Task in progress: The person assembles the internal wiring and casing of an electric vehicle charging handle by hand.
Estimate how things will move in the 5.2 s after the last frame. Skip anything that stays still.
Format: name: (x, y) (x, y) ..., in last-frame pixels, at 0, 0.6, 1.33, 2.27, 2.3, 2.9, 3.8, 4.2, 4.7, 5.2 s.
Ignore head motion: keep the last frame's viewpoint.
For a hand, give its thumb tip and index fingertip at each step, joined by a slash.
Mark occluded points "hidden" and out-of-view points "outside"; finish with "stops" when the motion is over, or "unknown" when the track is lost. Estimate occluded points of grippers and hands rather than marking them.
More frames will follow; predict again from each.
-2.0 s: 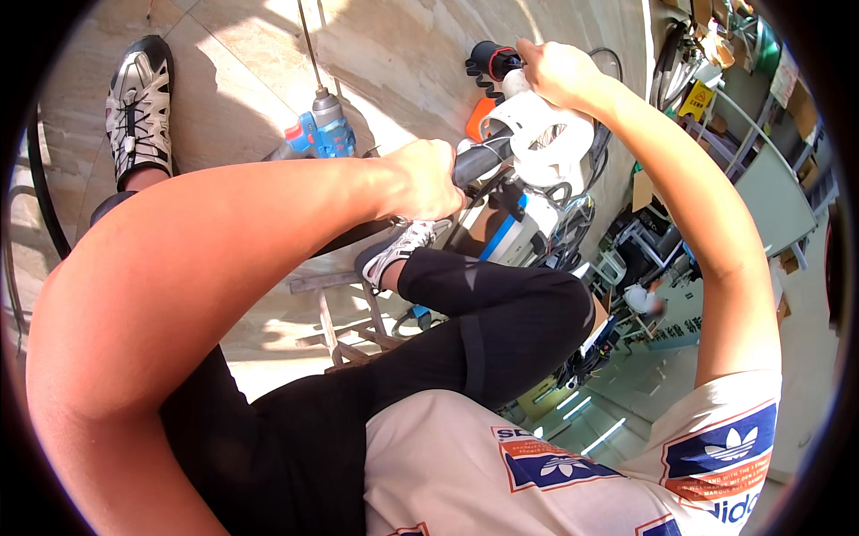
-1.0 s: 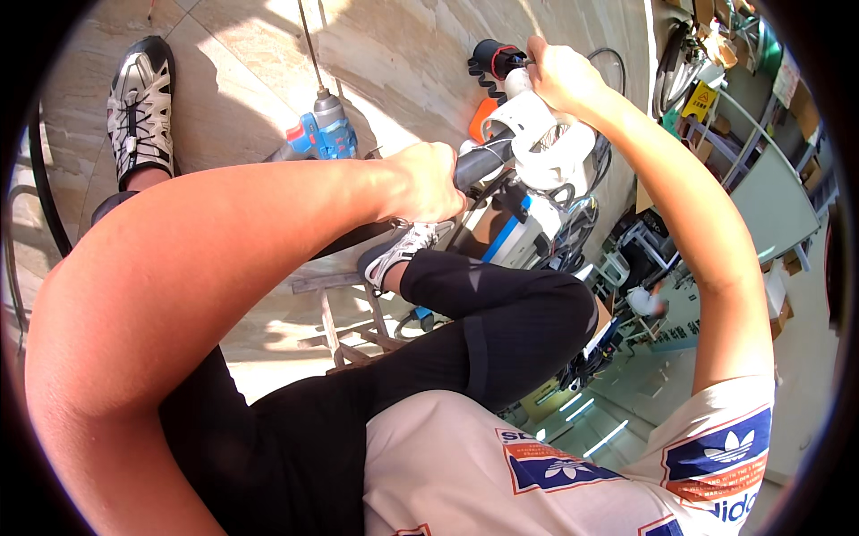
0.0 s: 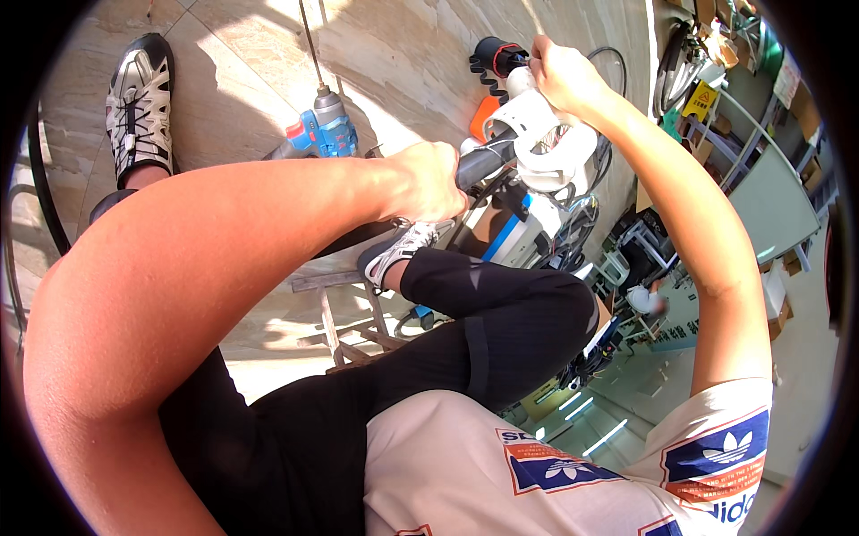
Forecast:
white EV charging handle with black cable: (541, 127) (544, 118) (547, 119) (548, 115) (543, 115) (544, 116) (547, 114) (550, 106) (548, 108) (546, 113)
left hand: (458, 201)/(441, 190) (454, 188)/(438, 175) stops
right hand: (535, 61)/(540, 56) (539, 60)/(533, 51) (537, 55)/(545, 54) (547, 53)/(554, 57) (543, 55)/(552, 56) (538, 52)/(540, 50) (534, 56)/(536, 42) (536, 42)/(546, 44) (540, 45)/(541, 36) (536, 52)/(533, 40)

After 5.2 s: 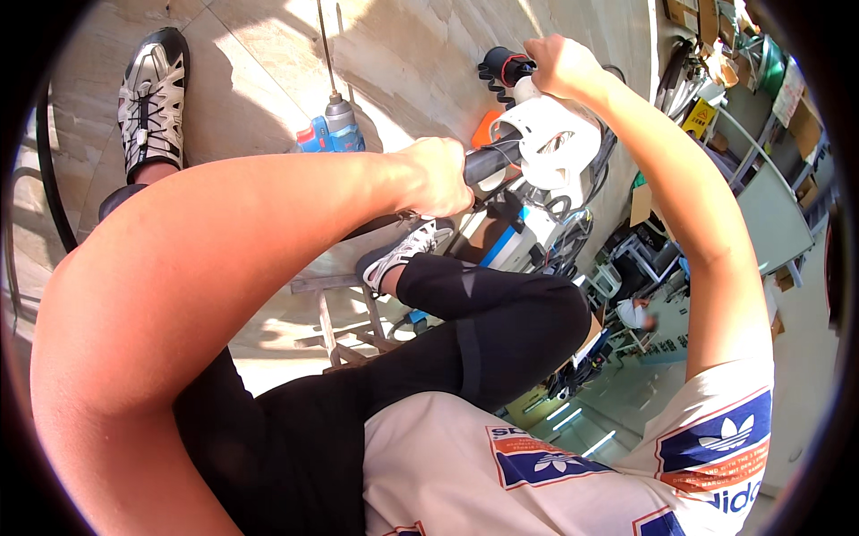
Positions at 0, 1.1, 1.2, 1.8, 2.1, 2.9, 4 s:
white EV charging handle with black cable: (548, 133) (553, 126) (550, 128) (549, 125) (548, 119) stops
left hand: (461, 197)/(442, 184) (461, 192)/(443, 180) (458, 191)/(442, 179) (457, 186)/(441, 172) stops
right hand: (540, 70)/(537, 58) (546, 67)/(552, 61) (550, 75)/(548, 59) (548, 61)/(549, 54) (551, 59)/(543, 48) (559, 49)/(553, 53) (550, 67)/(548, 60)

